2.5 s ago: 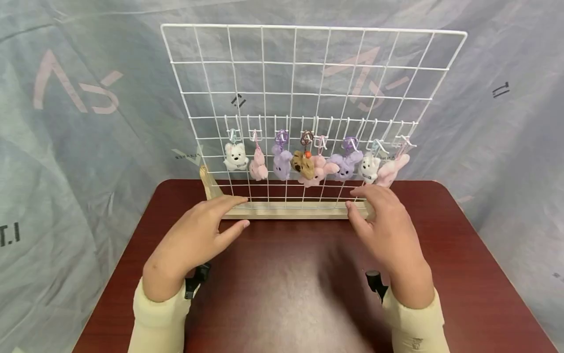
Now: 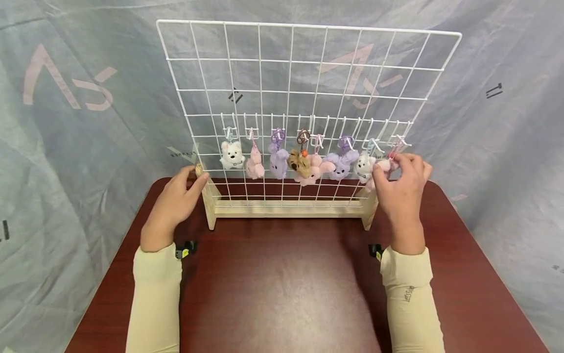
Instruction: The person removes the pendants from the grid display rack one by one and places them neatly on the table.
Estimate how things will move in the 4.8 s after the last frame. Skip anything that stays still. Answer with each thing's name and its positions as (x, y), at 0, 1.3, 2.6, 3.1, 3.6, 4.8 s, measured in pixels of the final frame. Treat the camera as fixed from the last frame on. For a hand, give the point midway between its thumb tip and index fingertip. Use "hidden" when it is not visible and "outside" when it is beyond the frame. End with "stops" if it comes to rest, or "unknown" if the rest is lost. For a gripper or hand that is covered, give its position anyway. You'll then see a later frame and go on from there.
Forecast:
pink plush bunny pendant: (380, 171) (372, 183) (360, 199) (352, 217) (348, 236) (357, 261)
right hand: (386, 161) (384, 162) (363, 178) (348, 201) (343, 223) (345, 249)

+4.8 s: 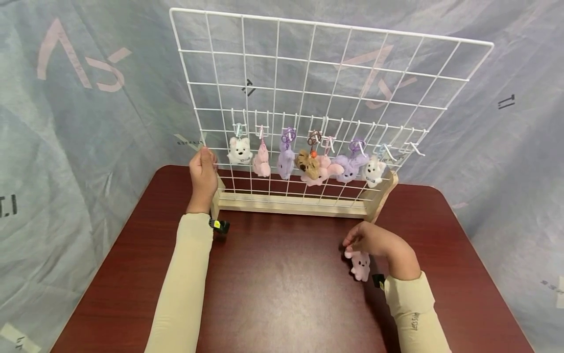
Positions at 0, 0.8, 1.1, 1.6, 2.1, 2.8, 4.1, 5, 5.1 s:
white plush dog pendant: (374, 172) (374, 172) (374, 172) (374, 172) (374, 172) (374, 171) (384, 178) (376, 186) (374, 187)
right hand: (347, 251) (351, 252) (353, 240) (360, 196) (365, 180) (369, 170) (380, 166) (368, 180) (363, 183)

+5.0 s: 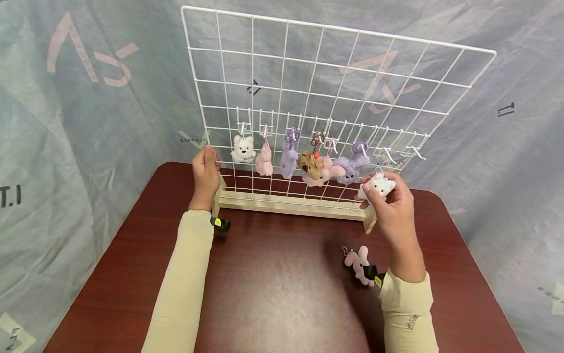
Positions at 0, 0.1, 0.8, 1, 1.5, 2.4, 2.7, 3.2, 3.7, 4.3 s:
white plush dog pendant: (378, 187) (376, 189) (347, 208) (343, 216) (337, 241) (339, 258) stops
right hand: (370, 182) (365, 185) (341, 208) (338, 216) (335, 239) (337, 256) (337, 259) (338, 261) (341, 258) (340, 205)

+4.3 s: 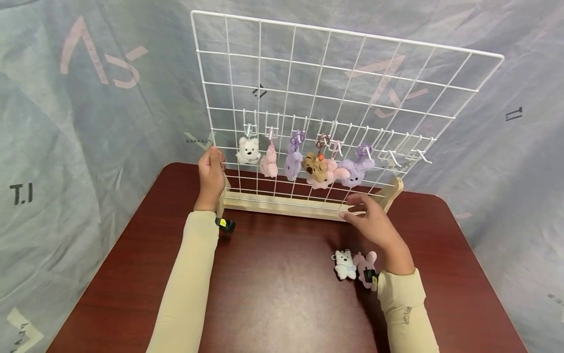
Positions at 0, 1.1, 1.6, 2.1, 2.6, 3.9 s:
purple plush bunny pendant: (355, 173) (349, 173) (347, 174) (348, 177) (354, 182) (361, 185)
right hand: (344, 207) (349, 176) (343, 177) (350, 171) (359, 173) (367, 175)

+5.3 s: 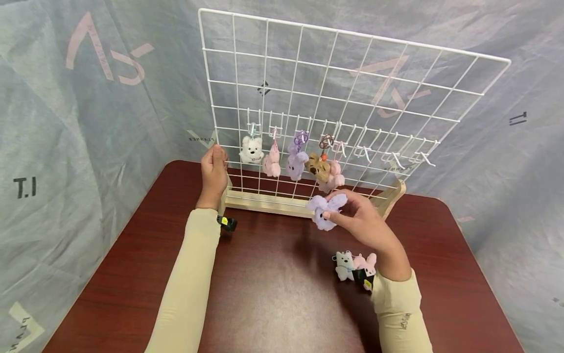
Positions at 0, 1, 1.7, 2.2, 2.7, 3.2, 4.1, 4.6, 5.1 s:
purple plush bunny pendant: (324, 212) (319, 250) (321, 263) stops
pink plush bunny pendant: (334, 177) (334, 177) (334, 177) (334, 177) (334, 177) (334, 177) (335, 177) (337, 183) (334, 192)
right hand: (327, 211) (316, 241) (319, 253) (323, 251) (326, 255) (320, 233) (325, 179) (331, 184) (333, 187)

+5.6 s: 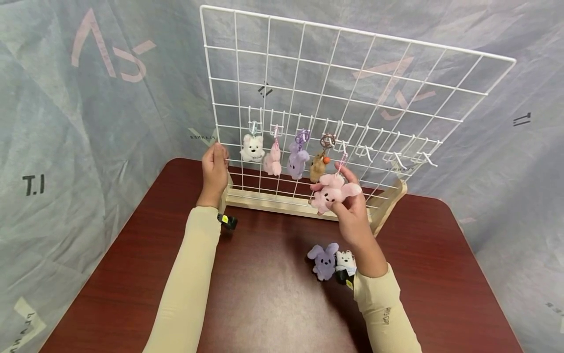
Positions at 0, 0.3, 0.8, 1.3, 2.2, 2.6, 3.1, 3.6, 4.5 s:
pink plush bunny pendant: (331, 195) (332, 196) (330, 198) (316, 217) (305, 240) (305, 249) (300, 255) (297, 260) (296, 262)
right hand: (334, 183) (335, 185) (328, 193) (312, 211) (303, 222) (303, 230) (300, 238) (297, 243) (298, 243)

